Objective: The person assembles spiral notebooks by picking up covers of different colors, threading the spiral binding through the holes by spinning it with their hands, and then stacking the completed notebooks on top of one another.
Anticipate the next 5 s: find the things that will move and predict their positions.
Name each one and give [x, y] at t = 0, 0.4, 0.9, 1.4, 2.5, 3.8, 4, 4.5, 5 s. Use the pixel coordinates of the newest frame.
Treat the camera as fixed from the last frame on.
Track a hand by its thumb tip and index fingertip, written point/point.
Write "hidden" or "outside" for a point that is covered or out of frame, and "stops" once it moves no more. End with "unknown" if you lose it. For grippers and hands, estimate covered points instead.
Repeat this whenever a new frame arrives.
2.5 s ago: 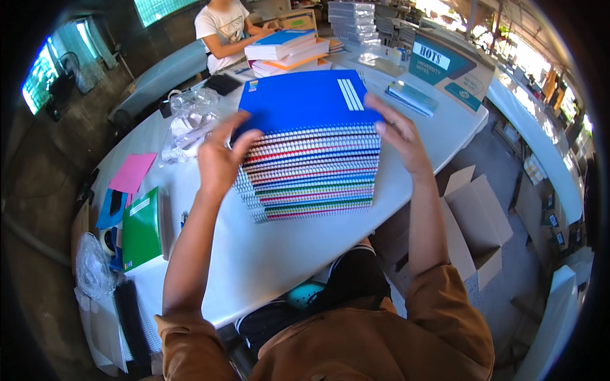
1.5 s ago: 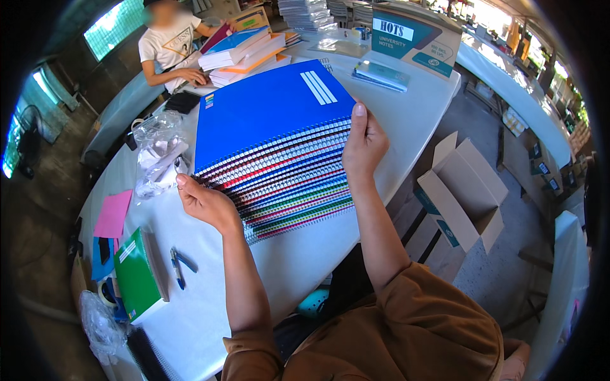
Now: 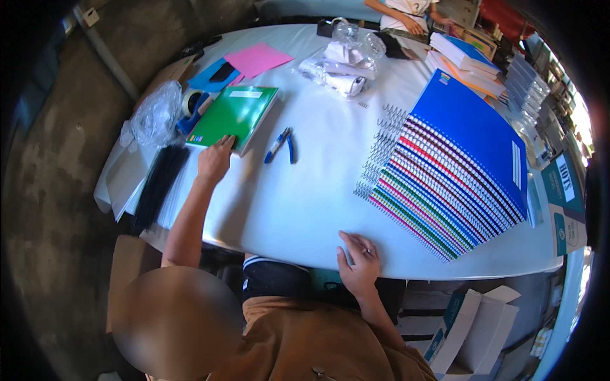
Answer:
green notebook: [234, 117] [257, 229] [344, 205] [345, 202] [348, 205] [350, 219] stops
black spiral binding coil: hidden hidden hidden hidden [169, 190] [246, 166] [234, 175] [248, 181] [249, 178]
left hand: [226, 150]/[231, 136] [199, 234]/[200, 221] [285, 207]/[290, 193] [290, 215]/[292, 196] [178, 204]/[171, 187] [261, 170]/[255, 160] [269, 178]/[279, 171] [260, 192]/[266, 183] [263, 190]/[271, 178]
right hand: [344, 248]/[344, 234] [354, 234]/[365, 211] [385, 229]/[397, 216] [397, 233]/[402, 213] [402, 227]/[407, 213] [404, 241]/[407, 227] [404, 245]/[403, 232] [402, 251]/[402, 239] [399, 249]/[397, 233]

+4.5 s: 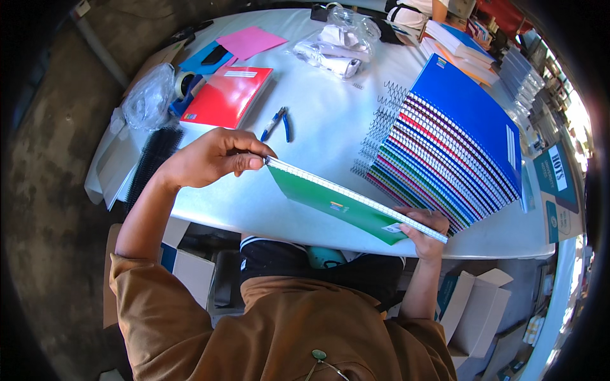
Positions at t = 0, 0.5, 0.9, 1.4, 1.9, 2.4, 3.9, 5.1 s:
green notebook: [347, 202] [347, 199] [346, 201] [350, 204] [351, 210] [336, 203] [321, 208] [319, 201]
black spiral binding coil: [250, 155] [250, 153] [266, 148] [275, 146] [273, 155] [246, 128] [261, 168] [262, 145]
left hand: [263, 166]/[267, 158] [265, 164]/[272, 153] [265, 163]/[277, 139] [264, 156]/[273, 138] [270, 167]/[275, 137] [291, 207]/[260, 145] [291, 211]/[279, 158] [316, 235]/[295, 158]
right hand: [402, 228]/[402, 215] [399, 226]/[396, 210] [401, 229]/[394, 208] [386, 237]/[388, 214] [382, 239]/[384, 215] [376, 235]/[379, 218] [367, 227]/[367, 213] [353, 235]/[353, 216]

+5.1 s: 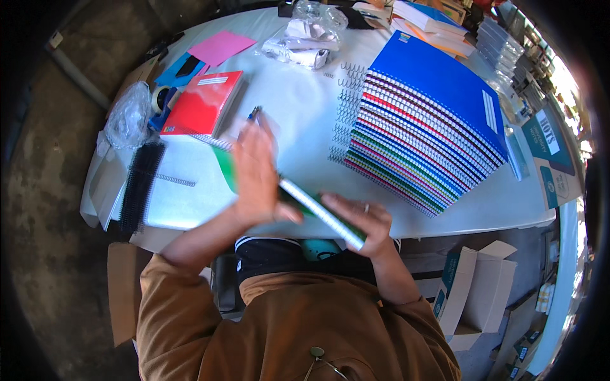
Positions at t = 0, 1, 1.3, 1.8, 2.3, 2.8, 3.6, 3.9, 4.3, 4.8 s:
green notebook: [291, 193] [294, 180] [303, 185] [291, 163] [313, 190] [279, 156] outside [504, 90] [473, 89] [461, 84]
black spiral binding coil: [229, 147] [246, 145] [254, 151] [280, 142] [261, 135] [289, 139] [478, 5] [510, 68] [483, 68] [468, 55]
left hand: [296, 227]/[261, 155] [320, 262]/[325, 213] [319, 247]/[303, 163] [333, 241]/[307, 158] [342, 208]/[319, 141] [362, 186]/[371, 158] [306, 28]/[271, 8] [457, 96]/[471, 81] [378, 48]/[368, 56] [365, 45]/[357, 65]
right hand: [331, 223]/[326, 203] [337, 209]/[337, 183] [331, 212]/[325, 184] [327, 198]/[325, 178] [321, 203]/[317, 172] [333, 177]/[336, 170] [499, 86]/[486, 61] [531, 159]/[528, 152] [524, 150]/[517, 137] [501, 131]/[507, 135]

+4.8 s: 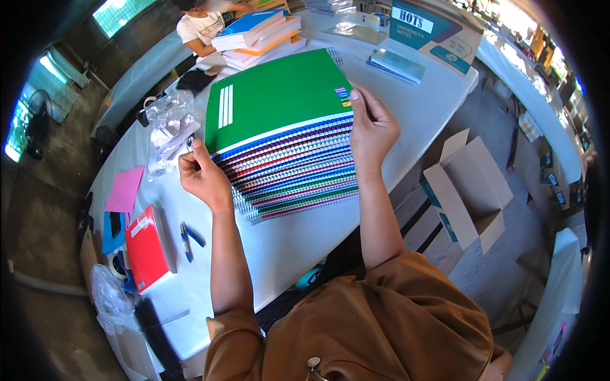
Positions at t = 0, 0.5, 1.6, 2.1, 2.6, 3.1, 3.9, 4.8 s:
red notebook: [148, 249] [148, 249] [143, 255] [147, 254] [141, 289] [221, 270] [239, 253] [238, 254]
black spiral binding coil: [170, 319] [170, 319] [170, 319] [170, 319] [170, 319] [170, 319] [176, 321] [164, 292]
left hand: [196, 140]/[205, 158] [193, 148]/[208, 163] [172, 271]/[160, 257] [169, 273]/[162, 262] [120, 304]/[121, 301] [218, 294]/[213, 287] [177, 325]/[169, 316] [171, 285]/[185, 287]
right hand: [347, 93]/[359, 86] [363, 97]/[364, 94] [283, 250]/[272, 242] [280, 253]/[272, 248] [259, 254]/[250, 229] [256, 245]/[254, 239] [273, 228]/[265, 220] [274, 230]/[266, 220]

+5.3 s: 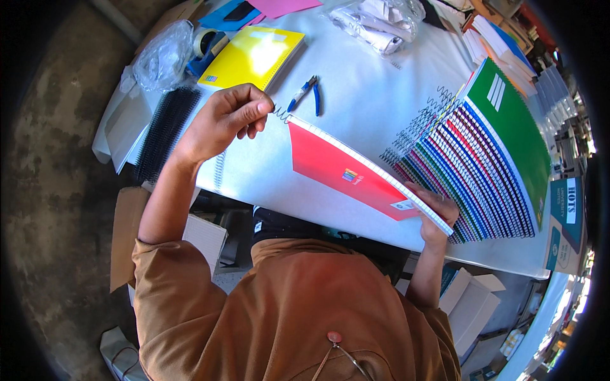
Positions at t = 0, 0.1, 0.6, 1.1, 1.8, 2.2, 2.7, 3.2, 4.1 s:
red notebook: [359, 173] [361, 176] [359, 180] [360, 179] [366, 195] [362, 191] [350, 182] [345, 187] [343, 184]
black spiral binding coil: [262, 110] [267, 120] [261, 129] [286, 126] [337, 134] [323, 113] [248, 103] [241, 113] [239, 93]
left hand: [267, 98]/[267, 114] [268, 107]/[265, 120] [281, 140]/[280, 120] [284, 135]/[286, 119] [281, 136]/[290, 119] [302, 140]/[293, 98] [308, 187]/[277, 121] [307, 183]/[280, 124] [299, 178]/[261, 115]
right hand: [423, 211]/[416, 191] [421, 208]/[417, 192] [421, 216]/[414, 198] [407, 209]/[406, 197] [390, 222]/[396, 197] [388, 224]/[393, 199] [387, 216]/[391, 198] [384, 216]/[385, 198] [384, 217]/[388, 203]

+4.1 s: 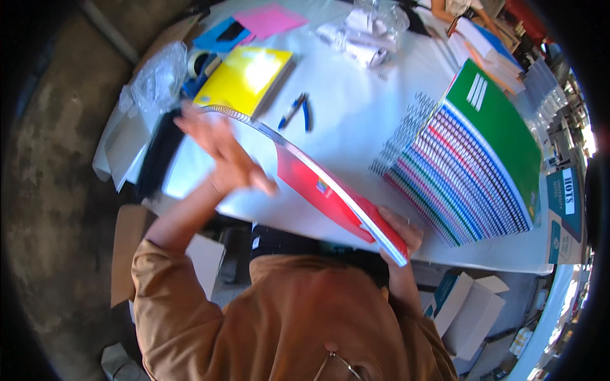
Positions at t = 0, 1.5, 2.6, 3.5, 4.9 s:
red notebook: [334, 195] [345, 194] [346, 192] [349, 184] [335, 199]
black spiral binding coil: [229, 112] [253, 121] [235, 115] [297, 121] [238, 127]
left hand: [291, 191]/[252, 132] [304, 207]/[288, 144] [322, 126]/[308, 126] [318, 119]/[315, 90] [317, 234]/[311, 173]
right hand: [375, 226]/[378, 211] [383, 227]/[385, 210] [395, 215]/[396, 201] [392, 216]/[391, 196] [370, 228]/[376, 208]

